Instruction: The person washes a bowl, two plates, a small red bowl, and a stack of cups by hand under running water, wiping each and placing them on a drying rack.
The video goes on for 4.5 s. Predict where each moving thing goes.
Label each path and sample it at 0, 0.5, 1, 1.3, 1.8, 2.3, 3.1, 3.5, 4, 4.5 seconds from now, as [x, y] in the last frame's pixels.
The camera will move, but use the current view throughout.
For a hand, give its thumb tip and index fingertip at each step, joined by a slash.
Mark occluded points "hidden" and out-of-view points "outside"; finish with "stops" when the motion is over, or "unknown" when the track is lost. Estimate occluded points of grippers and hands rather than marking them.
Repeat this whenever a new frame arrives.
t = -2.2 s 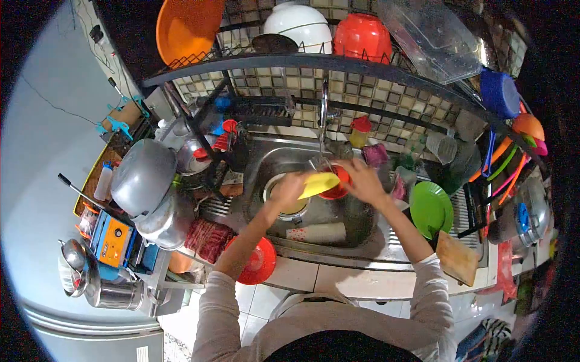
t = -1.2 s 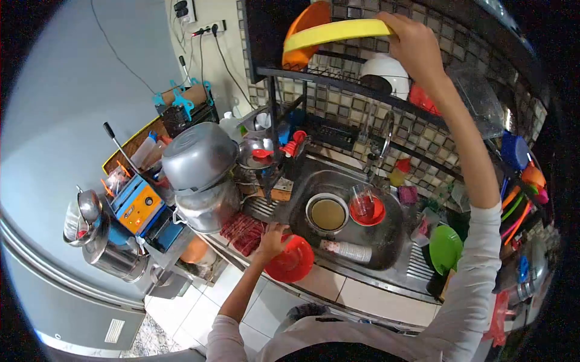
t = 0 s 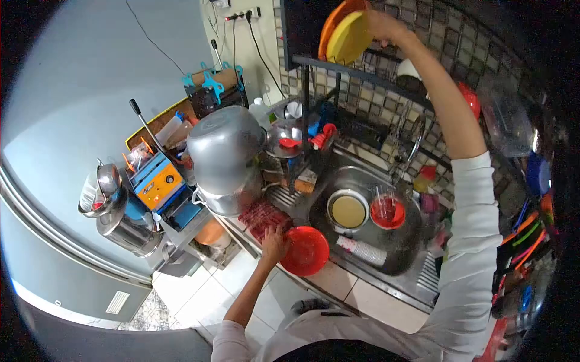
red plastic bowl: [304, 251] [305, 249] [309, 245] [312, 242] [382, 190] [395, 207] [388, 205] [399, 191] [392, 196] [387, 201]
left hand: [288, 239]/[281, 225] [290, 237]/[288, 230] [301, 226]/[298, 219] [301, 225]/[298, 219] [367, 189]/[361, 184] [382, 191]/[383, 196] [379, 192]/[378, 193] [392, 197]/[390, 198] [370, 185]/[367, 184] [376, 182]/[383, 187]
right hand: [364, 25]/[362, 16] [372, 150]/[369, 125] [326, 244]/[334, 235] [332, 237]/[339, 229] [395, 195]/[395, 190] [390, 184]/[389, 182] [394, 194]/[394, 185] [411, 188]/[415, 183] [403, 189]/[404, 179] [393, 183]/[393, 178]

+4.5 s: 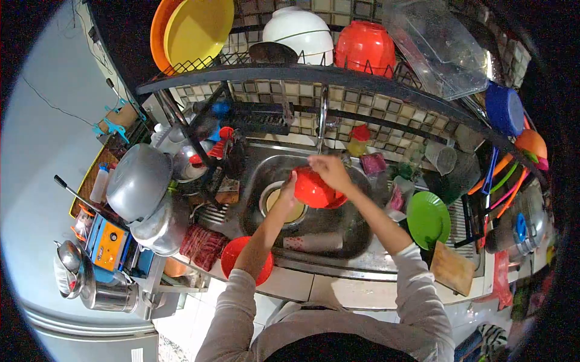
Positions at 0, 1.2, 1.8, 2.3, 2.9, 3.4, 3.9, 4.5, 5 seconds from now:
red plastic bowl: [314, 187] [311, 181] [326, 164] [326, 167] [328, 172] [323, 185] [183, 138] outside [316, 4]
left hand: [297, 170]/[307, 171] [290, 159]/[294, 166] [317, 174]/[315, 173] [309, 173]/[308, 172] [307, 175]/[308, 176] [310, 193]/[312, 193] [297, 217]/[297, 217] [243, 245]/[236, 237] [248, 245]/[249, 236]
right hand: [313, 167]/[311, 161] [313, 151]/[311, 150] [347, 159]/[342, 155] [348, 171]/[343, 164] [349, 174]/[345, 169] [329, 172]/[333, 167] [198, 122]/[206, 113] outside outside

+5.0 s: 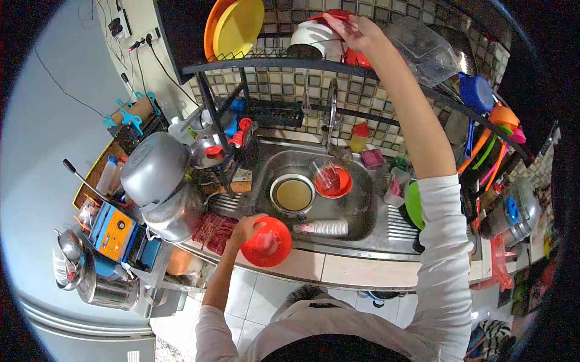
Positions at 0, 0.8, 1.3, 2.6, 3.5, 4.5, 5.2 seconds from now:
red plastic bowl: [332, 19] [331, 21] [341, 17] [359, 31] stops
red plastic bowl: [266, 242] [267, 240] [268, 239] [269, 236] [315, 172] [317, 165] [331, 165]
left hand: [265, 224]/[265, 216] [268, 223]/[270, 216] [270, 222]/[271, 215] [269, 219]/[269, 210] [303, 164]/[306, 162] [303, 153]/[302, 154] [316, 161]/[313, 162]
right hand: [350, 15]/[339, 16] [353, 11]/[338, 13] outside [307, 133]/[297, 124] [326, 157]/[328, 155] [324, 151]/[323, 147] [341, 159]/[340, 153]

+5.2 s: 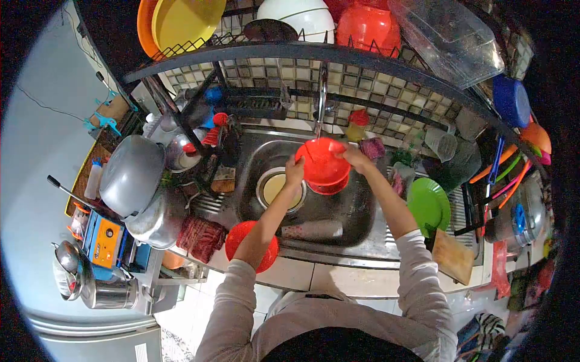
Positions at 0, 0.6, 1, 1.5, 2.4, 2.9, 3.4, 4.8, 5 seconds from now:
red plastic bowl: [323, 162] [310, 153] [310, 166] [308, 167] [327, 156] [334, 161] [330, 142] outside outside
left hand: [305, 156]/[303, 156] [280, 159]/[300, 164] [295, 154]/[305, 154] [291, 147]/[297, 153] [302, 153]/[312, 153] [308, 152]/[318, 151] [309, 189]/[308, 182] [244, 235]/[238, 223] [244, 233]/[240, 222]
right hand: [335, 153]/[334, 145] [325, 144]/[318, 133] [313, 159]/[310, 151] [306, 140]/[306, 144] [350, 139]/[343, 143] [359, 169]/[351, 150] [369, 163]/[339, 141] outside outside

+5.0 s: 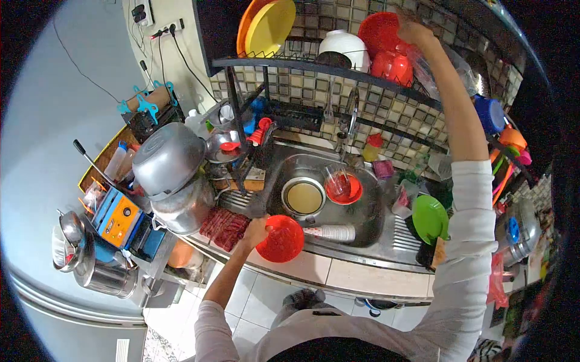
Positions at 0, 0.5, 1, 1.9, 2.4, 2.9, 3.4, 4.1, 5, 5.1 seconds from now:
red plastic bowl: [280, 238] [315, 204] [347, 178] [335, 173] [349, 167] [350, 174] [349, 172] [335, 175] [350, 173] [347, 172]
left hand: [271, 226]/[268, 216] [305, 190]/[305, 181] [332, 169]/[332, 159] [324, 161]/[322, 155] [337, 175]/[335, 177] [336, 168]/[331, 169] [338, 157]/[350, 163] [319, 158]/[323, 161] [325, 162]/[334, 163] [322, 161]/[332, 162]
right hand: [399, 22]/[400, 9] [342, 183]/[340, 178] [343, 153]/[340, 153] [343, 166]/[345, 158] [365, 161]/[366, 152] [363, 168]/[365, 158] [352, 182]/[350, 165] [335, 153]/[333, 156] [358, 149]/[356, 155] [354, 150]/[355, 157]

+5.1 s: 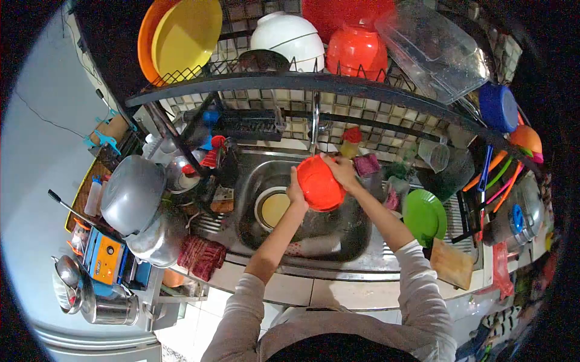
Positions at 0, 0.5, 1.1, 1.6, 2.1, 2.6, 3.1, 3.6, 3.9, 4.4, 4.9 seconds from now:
red plastic bowl: [321, 182] [298, 191] [304, 195] [320, 211] [333, 214] [249, 77] outside [352, 4] [346, 3] stops
left hand: [291, 171]/[304, 169] [284, 177]/[300, 177] [293, 197]/[302, 178] [312, 223]/[326, 217] [301, 229]/[295, 204] [284, 247]/[284, 240] [275, 264]/[275, 257] [278, 266]/[279, 259] [281, 265]/[282, 258] [278, 256]/[278, 248] [275, 237]/[275, 231]
right hand: [325, 156]/[328, 162] [303, 183]/[303, 181] [325, 130]/[323, 124] [329, 222]/[329, 204] [355, 227]/[351, 210] [345, 76]/[311, 26] outside outside outside outside [298, 234]/[292, 224]

